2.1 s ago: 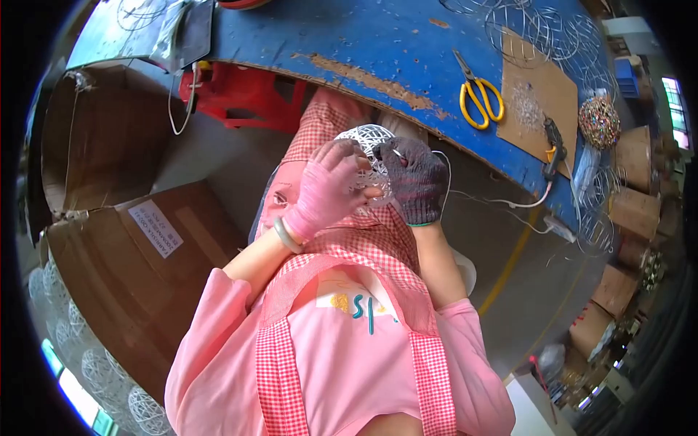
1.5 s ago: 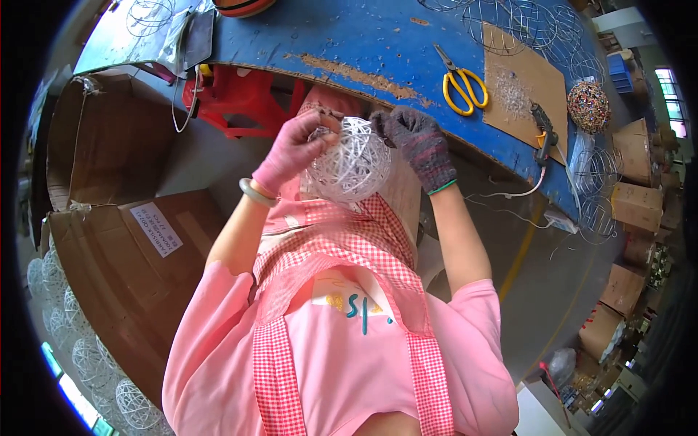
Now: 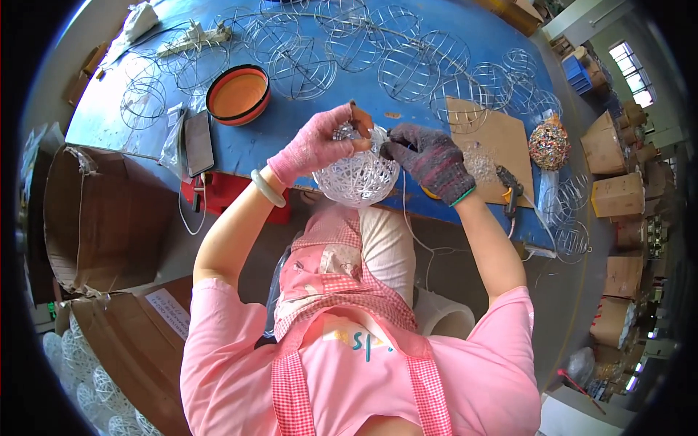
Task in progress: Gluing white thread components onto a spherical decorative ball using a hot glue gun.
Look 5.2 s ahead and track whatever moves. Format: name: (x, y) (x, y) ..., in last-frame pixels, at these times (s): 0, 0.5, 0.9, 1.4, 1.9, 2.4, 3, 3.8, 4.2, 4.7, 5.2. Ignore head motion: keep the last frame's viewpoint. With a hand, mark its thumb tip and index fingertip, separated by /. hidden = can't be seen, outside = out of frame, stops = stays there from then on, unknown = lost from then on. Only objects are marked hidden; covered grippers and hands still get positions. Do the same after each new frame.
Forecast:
white woven thread ball: (356, 166) (361, 162) (362, 164) (361, 164) (363, 160) (363, 157) (370, 160) (369, 161) (369, 163) (370, 162) (375, 165)
loose white thread strand: (407, 216) (420, 195) (364, 179) (363, 183) (400, 188) (404, 186) (407, 182) (408, 193) (396, 191) (388, 174) (421, 200)
left hand: (363, 147)/(366, 136) (364, 146)/(369, 134) (368, 146)/(374, 128) (368, 144)/(370, 128) (374, 137)/(377, 127) (369, 124)/(381, 123) (383, 127)/(393, 123) (381, 130)/(388, 127) (384, 154)/(387, 129) (382, 158)/(382, 129) (387, 162)/(390, 128)
right hand: (387, 148)/(387, 145) (399, 123)/(385, 115) (383, 131)/(381, 121) (394, 133)/(388, 125) (413, 108)/(405, 101) (421, 107)/(415, 98) (433, 99)/(424, 88) (444, 123)/(438, 115) (419, 112)/(413, 108) (415, 136)/(410, 135) (405, 123)/(400, 127)

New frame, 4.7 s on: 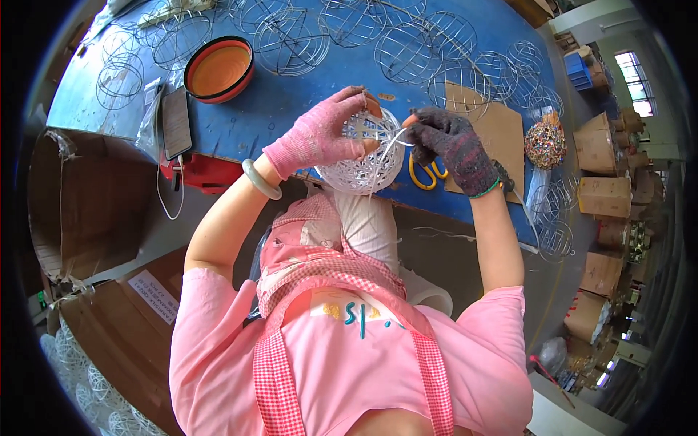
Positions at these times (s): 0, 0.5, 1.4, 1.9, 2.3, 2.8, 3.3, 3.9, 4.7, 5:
loose white thread strand: (378, 166) (411, 195) (412, 186) (413, 187) (402, 210) (416, 228) (417, 153) (390, 135) (382, 142) (381, 141)
left hand: (373, 149)/(376, 116) (378, 153)/(384, 116) (382, 153)/(393, 110) (379, 154)/(393, 121) (376, 147)/(382, 117) (378, 155)/(386, 125) (372, 162)/(382, 128) (364, 145)/(372, 127) (360, 151)/(363, 134) (363, 155)/(363, 130)
right hand: (411, 128)/(406, 124) (402, 111)/(395, 114) (393, 120)/(396, 123) (405, 130)/(399, 123) (385, 167)/(391, 163) (381, 191)/(382, 181) (424, 157)/(428, 167) (398, 139)/(400, 139) (393, 144)/(398, 147) (390, 143)/(397, 145)

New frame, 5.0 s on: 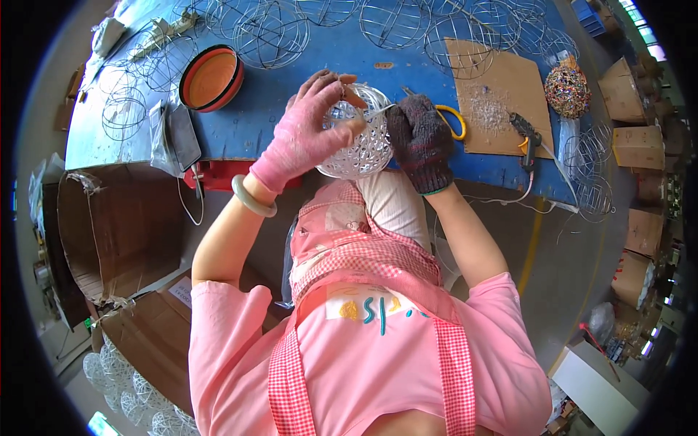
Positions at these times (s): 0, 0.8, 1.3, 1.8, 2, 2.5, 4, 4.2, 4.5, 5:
yellow-handled scissors: (445, 118) (445, 118) (445, 118) (445, 118) (437, 121) (448, 113) (436, 117) (428, 110) stops
hot glue gun: (527, 135) (527, 135) (527, 135) (527, 135) (527, 135) (527, 135) (527, 135) (527, 135) (526, 134) (502, 143)
loose white thread strand: (381, 110) (437, 173) (416, 174) (414, 164) (407, 153) (408, 150) (401, 182) stops
left hand: (360, 128)/(357, 103) (369, 139)/(362, 109) (348, 124)/(353, 108) (346, 131)/(350, 107) (340, 126)/(343, 104) (342, 130)/(345, 105) (341, 126)/(334, 107) (337, 130)/(331, 109) (341, 132)/(334, 107) (336, 136)/(336, 109)
right hand: (390, 110)/(398, 111) (381, 111)/(381, 97) (375, 113)/(372, 92) (409, 106)/(400, 112) (448, 123)/(461, 113) (438, 120)/(453, 107) (429, 125)/(445, 115) (503, 134)/(516, 134) (513, 151)/(530, 155) (493, 171)/(477, 155)

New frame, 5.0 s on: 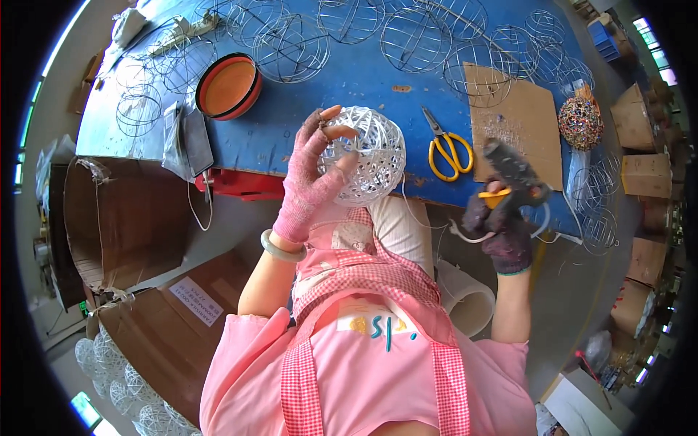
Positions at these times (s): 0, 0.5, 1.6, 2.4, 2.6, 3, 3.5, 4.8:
hot glue gun: (513, 177) (438, 152) (432, 153) (433, 158) (436, 157) (442, 156) (432, 135) (418, 118)
right hand: (502, 203)/(487, 186) (430, 191)/(433, 169) (427, 189)/(434, 172) (425, 194)/(429, 179) (426, 194)/(430, 179) (433, 193)/(432, 179) (441, 162)/(431, 158) (436, 136)/(432, 139)

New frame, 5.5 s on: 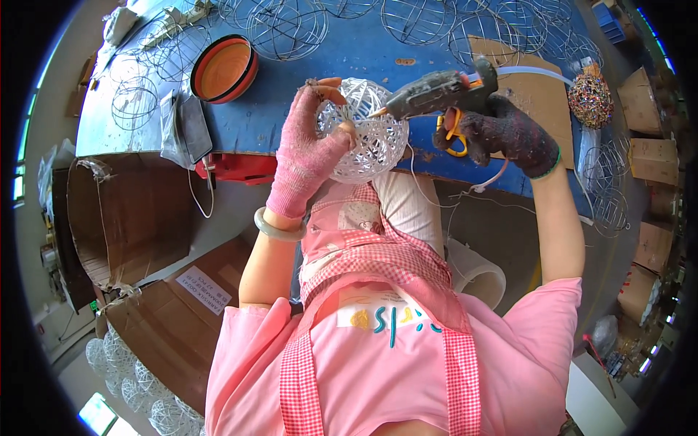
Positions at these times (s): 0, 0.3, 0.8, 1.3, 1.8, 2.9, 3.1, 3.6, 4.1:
hot glue gun: (442, 95) (429, 92) (417, 90) (436, 94) (441, 111) (449, 162) (448, 152) (447, 149) (483, 133)
left hand: (345, 131)/(340, 103) (342, 136)/(340, 108) (339, 142)/(337, 100) (340, 144)/(332, 95) (343, 145)/(333, 95) (361, 144)/(340, 97) (366, 147)/(340, 95) (368, 154)/(341, 95) (335, 142)/(324, 112)
right hand: (459, 123)/(447, 121) (446, 123)/(435, 118) (433, 113)/(428, 120) (447, 123)/(439, 124) (446, 144)/(435, 137) (446, 190)/(451, 149) (438, 187)/(444, 158) (432, 187)/(448, 161) (475, 159)/(459, 142)

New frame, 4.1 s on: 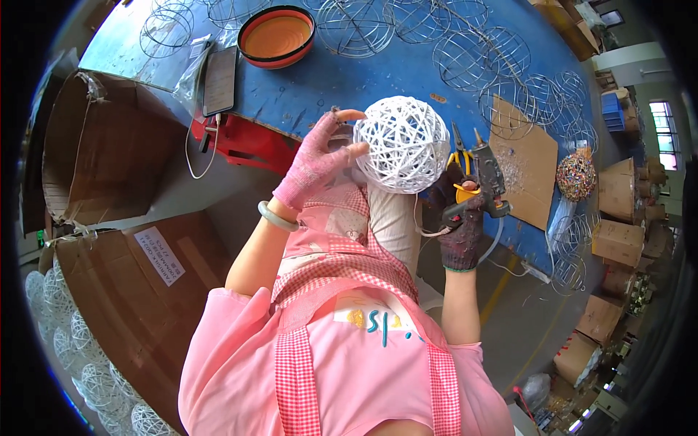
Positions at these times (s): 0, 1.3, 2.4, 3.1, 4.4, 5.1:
white woven thread ball: (401, 145) (434, 111) (402, 135) stops
hot glue gun: (487, 180) (496, 174) (472, 163) (440, 160) (489, 177) (461, 173)
left hand: (365, 146)/(362, 116) (385, 98)/(419, 96) (415, 105)/(415, 100) (400, 107)/(403, 101) (393, 105)/(397, 98) (412, 105)/(414, 96)
right hand: (476, 200)/(463, 182) (478, 196)/(484, 177) (456, 180)/(447, 168) (435, 186)/(453, 164) (475, 197)/(478, 177) (445, 187)/(432, 173)

